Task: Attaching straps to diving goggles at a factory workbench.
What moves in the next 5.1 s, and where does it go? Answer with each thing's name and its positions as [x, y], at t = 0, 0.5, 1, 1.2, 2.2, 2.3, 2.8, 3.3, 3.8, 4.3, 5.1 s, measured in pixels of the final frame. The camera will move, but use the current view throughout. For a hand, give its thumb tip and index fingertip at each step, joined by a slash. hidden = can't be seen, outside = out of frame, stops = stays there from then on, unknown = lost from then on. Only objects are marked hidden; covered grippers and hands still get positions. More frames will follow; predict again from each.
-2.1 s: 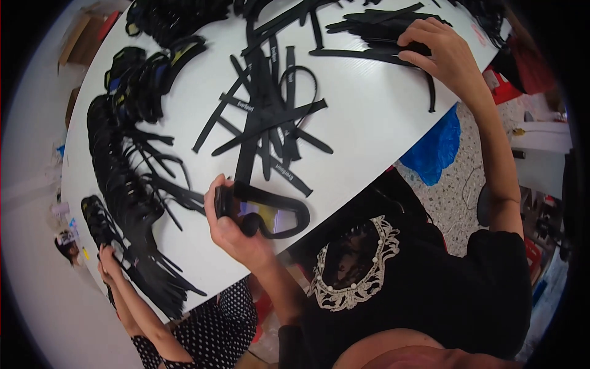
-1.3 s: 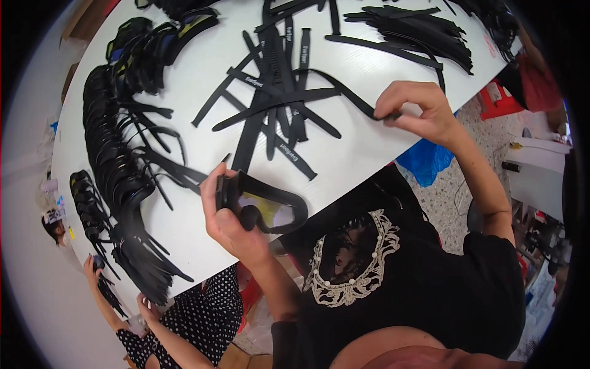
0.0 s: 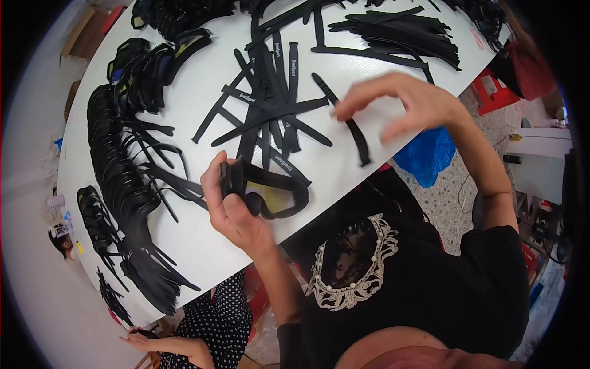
black diving goggles: [265, 189] [267, 189] [275, 182] [274, 178] [270, 185] [270, 185] [270, 183] [283, 189] [289, 190] [316, 223] [245, 167]
black rubber strap: [347, 118] [337, 141] [339, 145] [354, 140] [307, 172] [302, 177] [289, 185] [322, 168] [325, 170] [336, 150] [324, 123]
black rubber strap: [369, 54] [369, 54] [369, 54] [369, 54] [369, 54] [369, 54] [369, 54] [369, 54] [369, 54] [369, 54] [342, 26]
left hand: [221, 198]/[218, 158] [222, 191]/[219, 154] [232, 179]/[229, 142] [245, 168]/[238, 135] [233, 196]/[229, 143] [233, 197]/[228, 144] [246, 193]/[227, 146] [277, 177]/[254, 146] [266, 153]/[278, 135] [323, 179]/[338, 176] [233, 151]/[209, 128]
right hand: [373, 134]/[342, 114] [312, 100]/[326, 88] [304, 102]/[315, 92] [315, 95]/[318, 87] [249, 151]/[260, 145] [248, 155]/[259, 150] [253, 148]/[262, 151] [269, 149]/[254, 144] [267, 117]/[269, 116] [316, 95]/[304, 90] [334, 12]/[337, 16]

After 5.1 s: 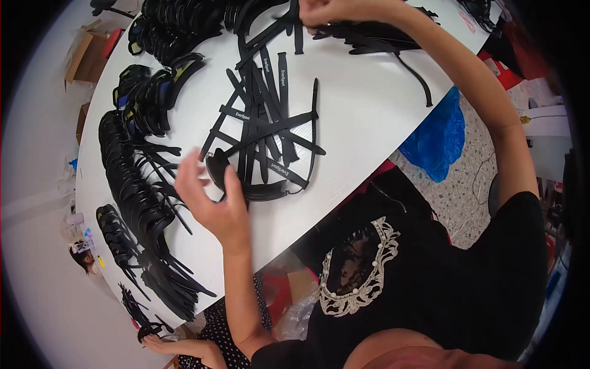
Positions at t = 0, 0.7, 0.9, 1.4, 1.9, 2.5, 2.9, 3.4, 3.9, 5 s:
black diving goggles: [244, 184] [257, 192] [260, 194] [259, 197] [256, 200] [262, 200] [268, 199] [265, 202] [268, 226] [145, 233]
black rubber strap: [314, 135] [312, 159] [312, 172] [313, 163] [303, 197] [306, 196] [312, 193] [320, 202] [316, 233] hidden
black rubber strap: [321, 33] [223, 141] [201, 154] [299, 97] [214, 179] [258, 189] [275, 182] [292, 188] [247, 180] hidden
left hand: [232, 170]/[206, 153] [228, 185]/[212, 155] [234, 187]/[213, 158] [236, 190]/[215, 162] [232, 209]/[205, 168] [232, 208]/[213, 167] [236, 202]/[231, 163] [242, 170]/[250, 151] [252, 189]/[269, 172] [169, 227]/[162, 218]
right hand: [311, 20]/[315, 23] [239, 145]/[227, 133] [220, 151]/[216, 148] [262, 38]/[237, 55] [231, 173]/[240, 173] [232, 174]/[245, 181] [240, 171]/[246, 172] [241, 157]/[246, 153] [218, 154]/[205, 153] [223, 211]/[199, 226]

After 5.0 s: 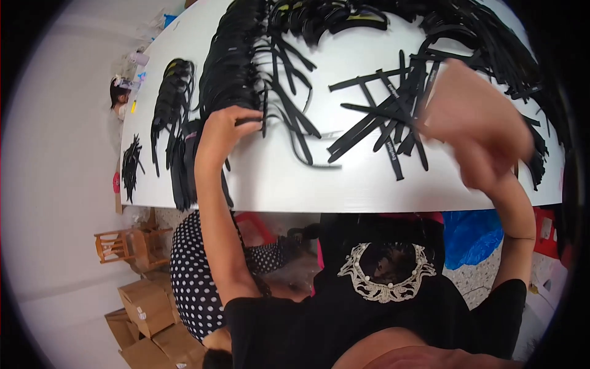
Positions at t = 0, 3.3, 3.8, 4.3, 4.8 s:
black diving goggles: [230, 115] [235, 127] stops
stack of black goggles: [318, 18] [318, 18] [306, 7] [299, 7] [309, 17]
left hand: [258, 127]/[257, 116] [68, 129]/[63, 50] [344, 52]/[346, 45] [323, 30]/[340, 50] [311, 35]/[332, 57]

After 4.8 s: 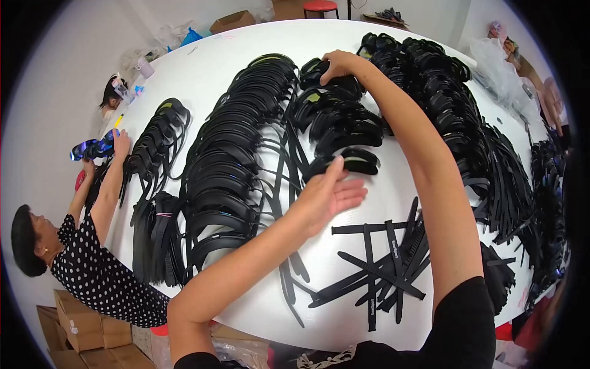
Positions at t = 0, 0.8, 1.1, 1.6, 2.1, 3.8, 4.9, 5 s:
stack of black goggles: [337, 118] [365, 148] [423, 180] [425, 201] [435, 216] stops
black diving goggles: hidden hidden hidden hidden [429, 227] [377, 313] [406, 324] [411, 329]
black rubber strap: hidden hidden hidden hidden hidden [487, 296] [416, 309] [415, 313]
left hand: [337, 156]/[345, 176] [347, 180]/[362, 193] [415, 201]/[424, 215] [425, 223]/[433, 224] [428, 229]/[437, 217] [371, 284]/[389, 256] [409, 323]/[416, 278] [411, 318]/[416, 279]
right hand: [322, 88]/[324, 65] [361, 110]/[368, 93] [419, 141]/[419, 115] [427, 186]/[423, 167] [439, 267]/[435, 261] [507, 266]/[503, 272] [418, 298]/[416, 300] [415, 299]/[419, 294]

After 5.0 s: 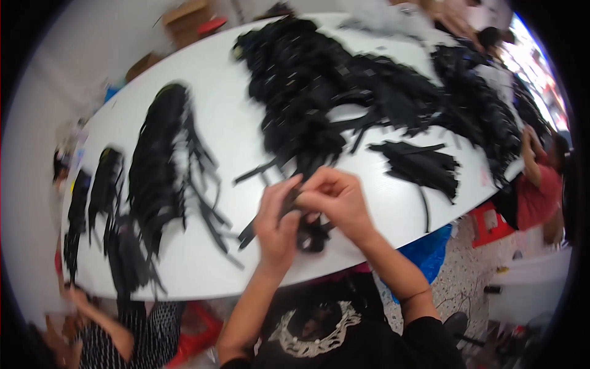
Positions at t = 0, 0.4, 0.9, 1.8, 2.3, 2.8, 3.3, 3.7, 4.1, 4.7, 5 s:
black diving goggles: [312, 226] [291, 242] [294, 246] [301, 211] [271, 213] [274, 223] [281, 228] [294, 232] [298, 233] [298, 233] [305, 231]
black rubber strap: [308, 211] [325, 231] [326, 212] [355, 218] [345, 236] [341, 237] [340, 238] [344, 239] [346, 241] [366, 223] [370, 221]
black rubber strap: hidden hidden hidden hidden [385, 173] [351, 162] [349, 166] [360, 169] [344, 167] [307, 214] [326, 224]
black rubber strap: [426, 205] [426, 205] [426, 205] hidden hidden hidden hidden [356, 164] [366, 173] [390, 193] [390, 193]
left hand: [294, 211]/[291, 182] [291, 207]/[302, 200] [301, 208]/[311, 205] [300, 229]/[313, 202] [272, 199]/[251, 177] [260, 204]/[257, 181] [272, 215]/[269, 188] [287, 221]/[280, 190] [293, 218]/[288, 189] [280, 220]/[277, 188] [291, 217]/[287, 187]
right hand: [298, 197]/[300, 192] [302, 201]/[308, 201] [312, 182]/[314, 182] [387, 171]/[390, 165] [382, 161]/[385, 159] [349, 165]/[349, 159] [352, 173]/[353, 167] [366, 177]/[369, 170] [348, 174]/[349, 174] [294, 200]/[293, 203] [299, 198]/[296, 189]

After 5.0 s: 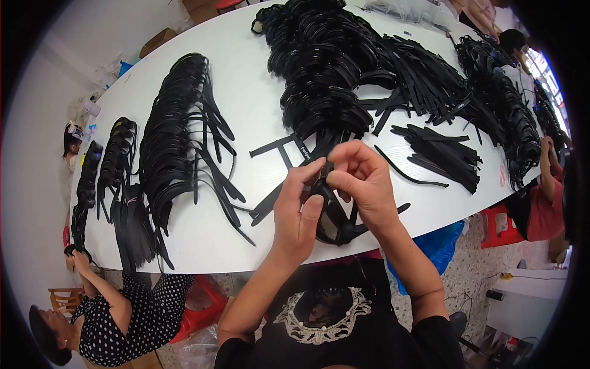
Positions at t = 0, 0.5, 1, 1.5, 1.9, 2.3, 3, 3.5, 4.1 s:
black diving goggles: [332, 212] [327, 222] [340, 241] [328, 274] [277, 224] [221, 61] [250, 56] stops
black rubber strap: [400, 209] [376, 236] hidden hidden hidden hidden hidden hidden hidden
black rubber strap: [353, 208] [359, 206] [362, 194] [397, 231] [310, 255] [265, 81] [281, 69] stops
left hand: [320, 195]/[317, 164] [340, 188]/[346, 176] [356, 207]/[364, 205] [336, 264]/[344, 259] [279, 235]/[284, 212] [236, 72]/[233, 66] [248, 48]/[252, 43] unknown
right hand: [329, 176]/[327, 167] [345, 173]/[348, 175] [358, 182]/[355, 162] [445, 196]/[440, 189] [382, 256]/[380, 257] [363, 219]/[359, 217] [401, 242]/[402, 239] [423, 242]/[425, 239] [430, 250]/[422, 253]

